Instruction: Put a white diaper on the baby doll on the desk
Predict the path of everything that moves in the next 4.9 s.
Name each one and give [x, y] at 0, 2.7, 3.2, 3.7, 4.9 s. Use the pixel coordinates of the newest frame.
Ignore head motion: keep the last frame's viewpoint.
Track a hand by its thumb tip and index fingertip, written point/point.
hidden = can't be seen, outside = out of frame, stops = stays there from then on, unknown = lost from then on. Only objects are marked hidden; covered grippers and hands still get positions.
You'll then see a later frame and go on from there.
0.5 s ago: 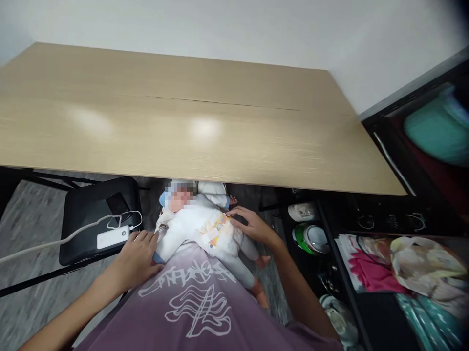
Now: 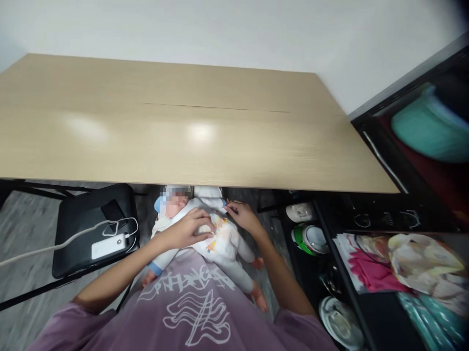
baby doll in white outfit: [199, 232] [193, 235] [192, 235] [191, 234] [205, 252]
white diaper with orange print: [221, 237] [215, 216] [219, 217] [223, 219] hidden
left hand: [216, 236]/[217, 231] [221, 255]/[234, 243] [221, 256]/[232, 244] [221, 261]/[235, 248] [166, 257]/[162, 236]
right hand: [224, 207]/[225, 212] [208, 202]/[207, 192] unknown

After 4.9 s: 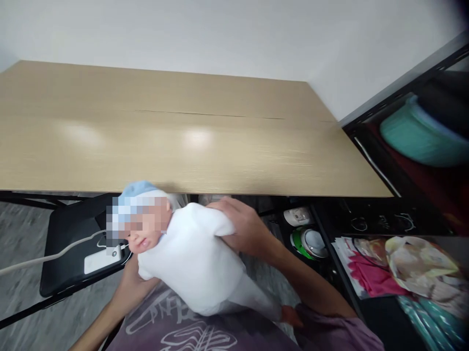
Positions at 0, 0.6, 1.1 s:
baby doll in white outfit: [205, 265] [207, 185] [200, 160]
left hand: [164, 272]/[159, 249] [178, 175]/[169, 165] [172, 152]/[165, 144]
right hand: [214, 225]/[202, 212] [237, 171]/[241, 167] [227, 150]/[230, 144]

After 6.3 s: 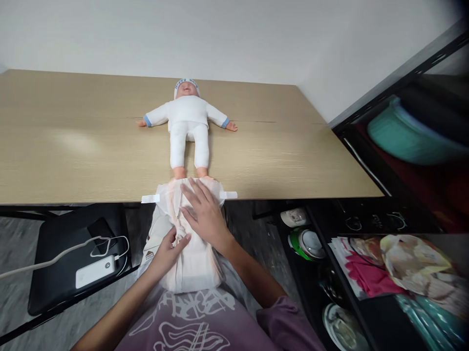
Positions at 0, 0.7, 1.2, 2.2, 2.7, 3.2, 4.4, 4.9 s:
baby doll in white outfit: [188, 119] [188, 119] [187, 117] [195, 99] [189, 103] [186, 115] stops
white diaper with orange print: [190, 232] [189, 213] [189, 210] hidden hidden [190, 155] [191, 150] [192, 119]
left hand: [191, 233]/[190, 225] [172, 169]/[194, 156] [196, 170]/[204, 172] [205, 114]/[211, 100] [205, 120]/[211, 108] [185, 154]/[193, 141] [174, 156]/[176, 155] [180, 98]/[176, 109]

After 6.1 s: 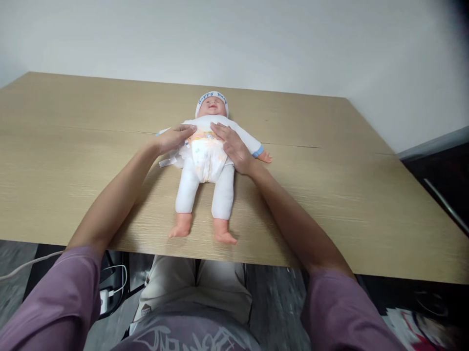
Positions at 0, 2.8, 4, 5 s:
left hand: [200, 126]/[193, 140] [230, 158]/[232, 140] [204, 137]/[203, 125] [188, 133]/[184, 143]
right hand: [224, 144]/[208, 129] [229, 132]/[233, 146] [241, 157]/[226, 142] [189, 152]/[193, 137]

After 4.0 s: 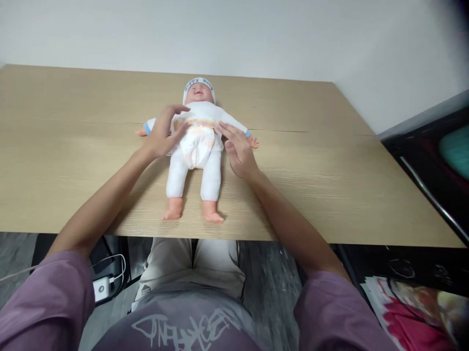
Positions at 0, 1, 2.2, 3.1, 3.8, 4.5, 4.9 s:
left hand: [190, 124]/[190, 113] [176, 122]/[173, 132] [175, 114]/[177, 119] [196, 167]/[184, 169] [194, 165]/[185, 164] [194, 164]/[176, 151] [195, 163]/[186, 160]
right hand: [226, 142]/[213, 129] [178, 141]/[181, 125] [198, 127]/[190, 134] [202, 167]/[207, 170] [201, 172]/[204, 168] [204, 168]/[210, 158] [203, 170]/[203, 164]

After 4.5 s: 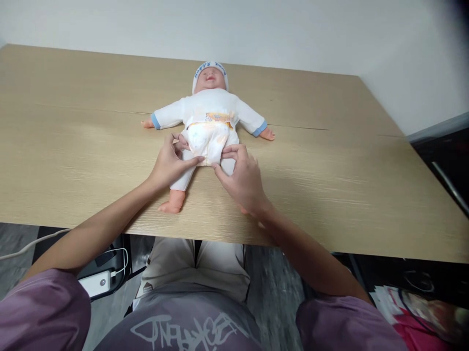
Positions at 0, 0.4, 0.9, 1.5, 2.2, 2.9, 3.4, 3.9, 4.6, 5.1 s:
left hand: [204, 159]/[185, 144] [207, 158]/[195, 155] [206, 151]/[196, 156] [203, 144]/[195, 157] [207, 149]/[199, 159] [203, 144]/[202, 150] [202, 144]/[201, 146] [182, 147]/[177, 138] [178, 120]/[169, 113] [189, 116]/[175, 116]
right hand: [215, 164]/[222, 154] [214, 166]/[213, 159] [210, 168]/[213, 161] [213, 164]/[220, 158] [214, 158]/[222, 167] [212, 157]/[215, 160] [217, 156]/[224, 162] [236, 165]/[238, 148] [246, 127]/[251, 114] [238, 124]/[242, 120]

